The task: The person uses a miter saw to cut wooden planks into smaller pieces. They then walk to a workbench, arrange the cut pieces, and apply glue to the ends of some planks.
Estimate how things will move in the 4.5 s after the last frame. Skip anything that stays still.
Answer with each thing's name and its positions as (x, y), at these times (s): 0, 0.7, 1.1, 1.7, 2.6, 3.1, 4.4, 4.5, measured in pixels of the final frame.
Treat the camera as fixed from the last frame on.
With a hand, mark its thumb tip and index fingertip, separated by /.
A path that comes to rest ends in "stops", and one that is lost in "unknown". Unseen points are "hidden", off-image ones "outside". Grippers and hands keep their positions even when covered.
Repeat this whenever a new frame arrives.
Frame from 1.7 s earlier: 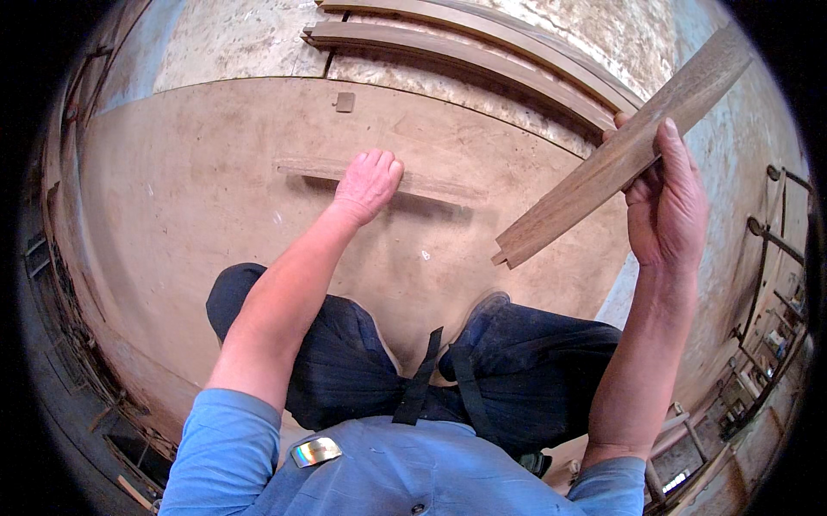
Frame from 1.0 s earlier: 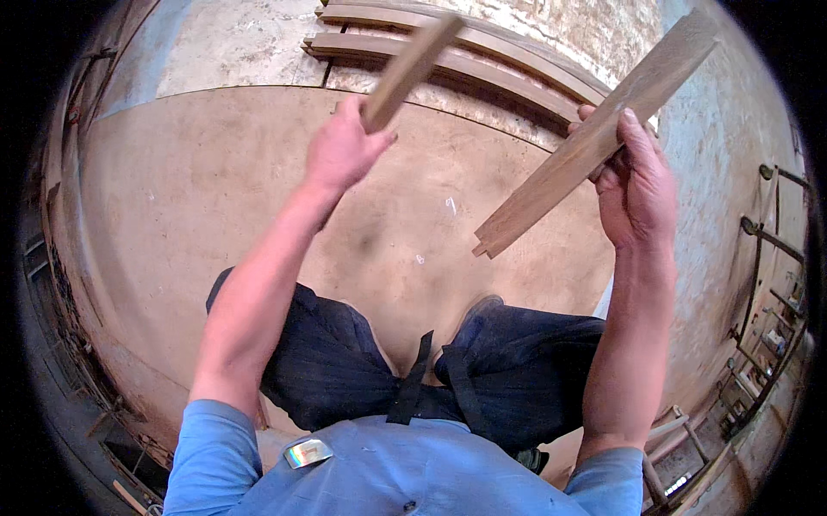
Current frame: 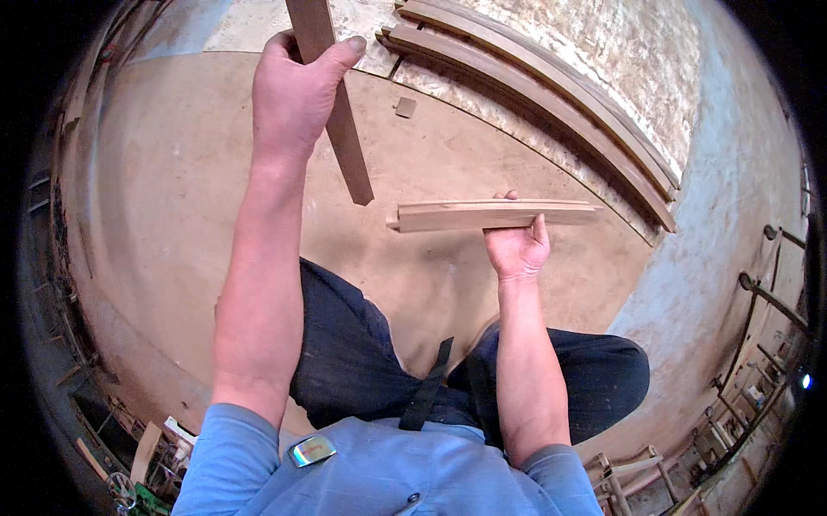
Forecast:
short wooden plank: (323, 71) (291, 73) (253, 89) (215, 98) (234, 101) (247, 94) (315, 81) (314, 82)
short wooden plank with tenon and mitered end: (498, 214) (465, 210) (425, 202) (415, 187) (423, 184) stops
left hand: (359, 42)/(326, 39) (310, 27)/(289, 34) (262, 37)/(242, 45) (215, 55)/(201, 60) (235, 54)/(218, 56) (258, 51)/(238, 49) (342, 40)/(318, 36) (341, 40)/(317, 36)
right hand: (543, 212)/(527, 196) (507, 215)/(494, 208) (460, 196)/(447, 195) (441, 182)/(426, 193) (426, 178)/(410, 188) (423, 178)/(409, 187) (489, 234)/(493, 220) (489, 234)/(493, 219)

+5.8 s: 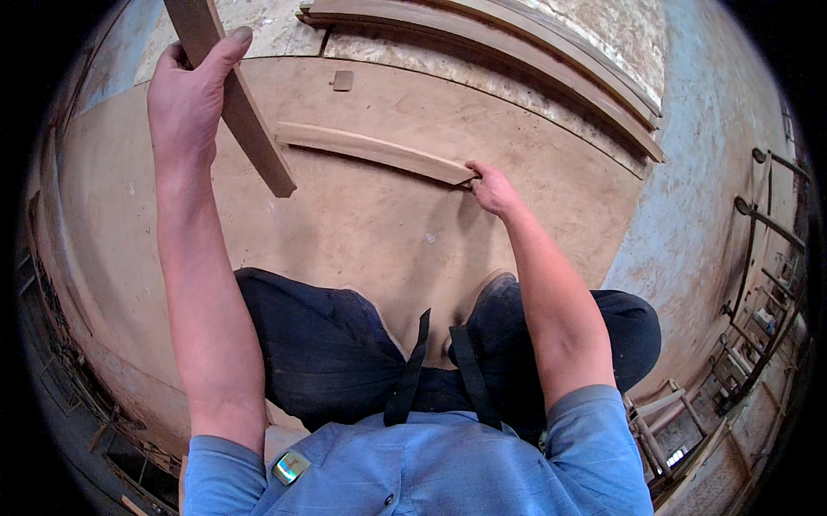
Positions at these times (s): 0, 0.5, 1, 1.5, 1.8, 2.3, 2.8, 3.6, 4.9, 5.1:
short wooden plank: (226, 81) (231, 81) (229, 79) (230, 78) (229, 82) (238, 80) (331, 30) (392, 266) hidden hidden
short wooden plank with tenon and mitered end: (375, 151) (376, 148) (379, 148) (377, 158) (372, 161) (379, 164) (368, 155) (685, 286) (783, 337) (805, 281)
left hand: (241, 34)/(219, 36) (246, 31)/(225, 35) (244, 30)/(224, 35) (249, 28)/(227, 32) (250, 29)/(226, 34) (262, 27)/(232, 34) (336, 64)/(310, 37) (384, 303)/(368, 254) unknown
right hand: (478, 182)/(469, 164) (476, 174)/(473, 163) (480, 160)/(475, 164) (471, 177)/(465, 168) (469, 177)/(466, 169) (483, 158)/(486, 152) (454, 185)/(460, 174) (563, 293)/(563, 282) (727, 357)/(721, 359) (760, 293)/(755, 297)

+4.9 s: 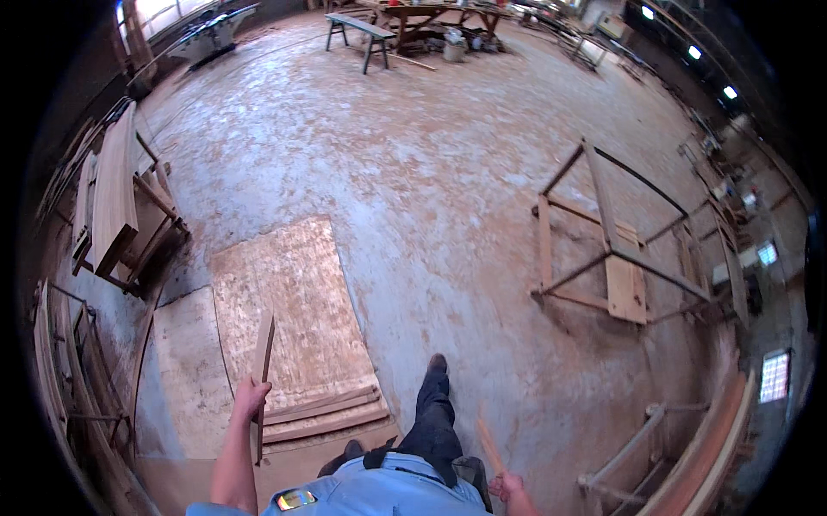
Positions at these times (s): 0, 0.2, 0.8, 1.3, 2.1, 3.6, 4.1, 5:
short wooden plank: (261, 381) (298, 393) (323, 301) (290, 190) (238, 112) (232, 54) (229, 46) (206, 30)
short wooden plank with tenon and mitered end: (492, 454) (504, 389) (483, 205) (396, 113) (322, 50) (281, 19) (280, 16) (256, 5)
left hand: (268, 388)/(262, 390) (298, 398)/(288, 403) (331, 291)/(323, 302) (298, 180)/(290, 188) (244, 106)/(240, 112) (236, 50)/(234, 53) (231, 42)/(229, 45) (209, 28)/(207, 29)
right hand: (499, 472)/(495, 476) (510, 409)/(508, 415) (506, 248)/(508, 256) (426, 156)/(430, 161) (352, 75)/(355, 77) (298, 31)/(299, 33) (300, 24)/(300, 26) (273, 10)/(274, 11)

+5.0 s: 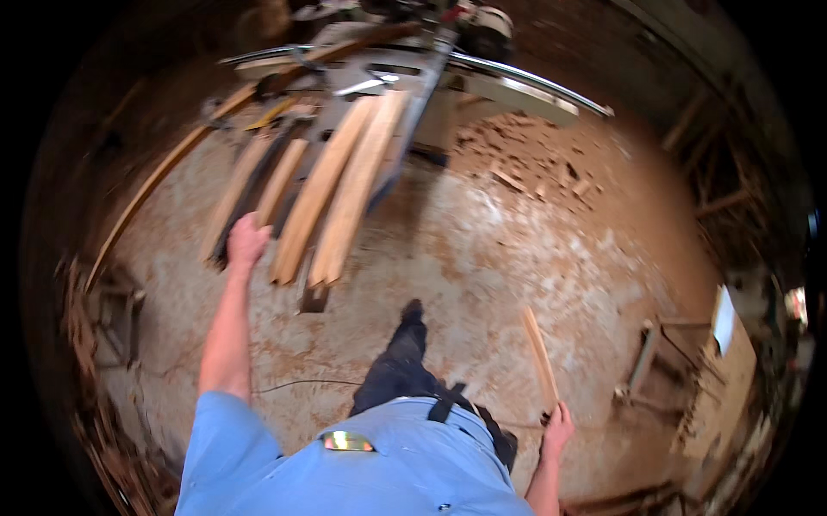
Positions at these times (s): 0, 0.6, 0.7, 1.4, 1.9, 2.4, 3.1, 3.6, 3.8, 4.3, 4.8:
short wooden plank: (262, 217) (295, 165) (295, 165) (295, 165) (295, 165) (295, 165) hidden hidden hidden hidden hidden
short wooden plank with tenon and mitered end: (541, 361) (507, 275) (506, 265) (604, 239) (597, 213) (590, 181) (525, 214) (513, 186) (510, 180) (507, 175) (499, 173)
left hand: (269, 228)/(261, 216) (290, 175)/(280, 160) (336, 173)/(330, 155) (619, 238)/(614, 218) unknown
right hand: (557, 409)/(557, 403) (557, 315)/(557, 309) (558, 302)/(559, 296) (623, 258)/(625, 252) (629, 230)/(630, 225) (614, 198)/(616, 193) (557, 206)/(552, 205) (523, 213)/(523, 211) (514, 208)/(516, 204) (516, 200)/(516, 199) (508, 199)/(507, 197)

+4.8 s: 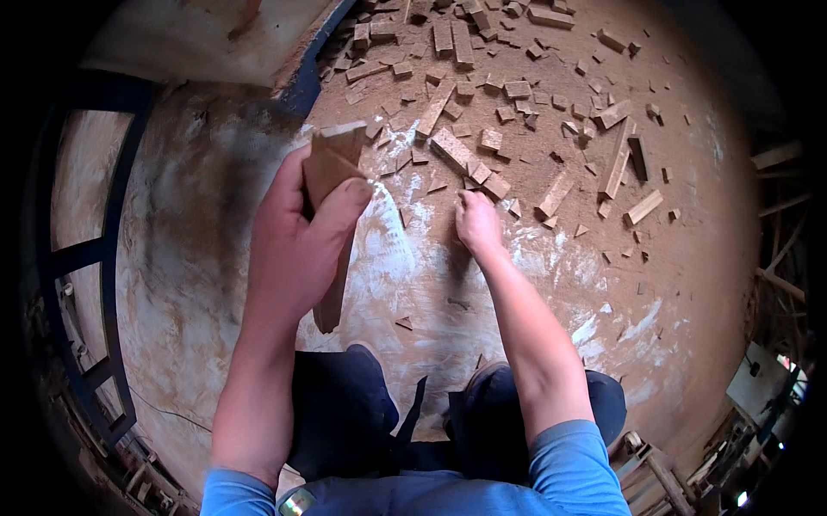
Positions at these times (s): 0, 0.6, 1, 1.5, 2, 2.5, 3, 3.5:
short wooden plank with tenon and mitered end: (331, 226) (358, 251) (426, 216) (364, 257) (357, 266) (361, 274) (370, 274) (383, 276)
small triangular wood offcut: (461, 195) (463, 175) (608, 210) (575, 261) (542, 269) (539, 267) (549, 254) (559, 264)
left hand: (356, 180)/(351, 160) (394, 200)/(397, 185) (473, 228)/(469, 189) (460, 259)/(479, 215) (465, 267)/(482, 225) (475, 272)/(486, 221) (485, 274)/(498, 212) (488, 275)/(492, 211)
right hand: (461, 203)/(461, 193) (459, 180)/(462, 176) (583, 210)/(580, 186) (561, 239)/(548, 216) (534, 249)/(523, 227) (528, 251)/(521, 228) (535, 248)/(532, 225) (539, 254)/(539, 235)

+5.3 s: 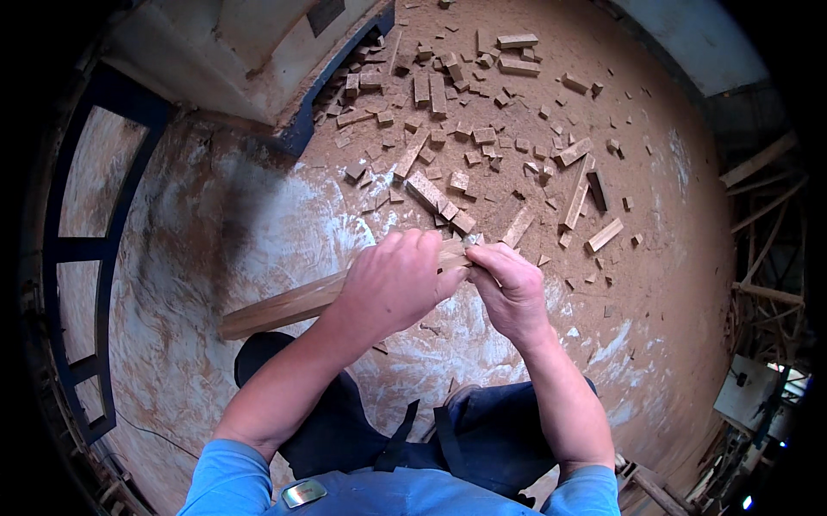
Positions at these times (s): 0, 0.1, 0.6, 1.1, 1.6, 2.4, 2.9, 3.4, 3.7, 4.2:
short wooden plank with tenon and mitered end: (346, 289) (346, 288) (348, 288) (351, 289) (350, 287) (352, 283) (353, 283) (352, 285) (351, 285) (355, 274)
left hand: (454, 276)/(427, 252) (456, 276)/(429, 253) (459, 278)/(433, 245) (466, 281)/(432, 254) (468, 278)/(433, 246) (466, 274)/(431, 242) (465, 274)/(432, 241) (467, 273)/(431, 251) (464, 271)/(433, 249) (458, 269)/(441, 234)

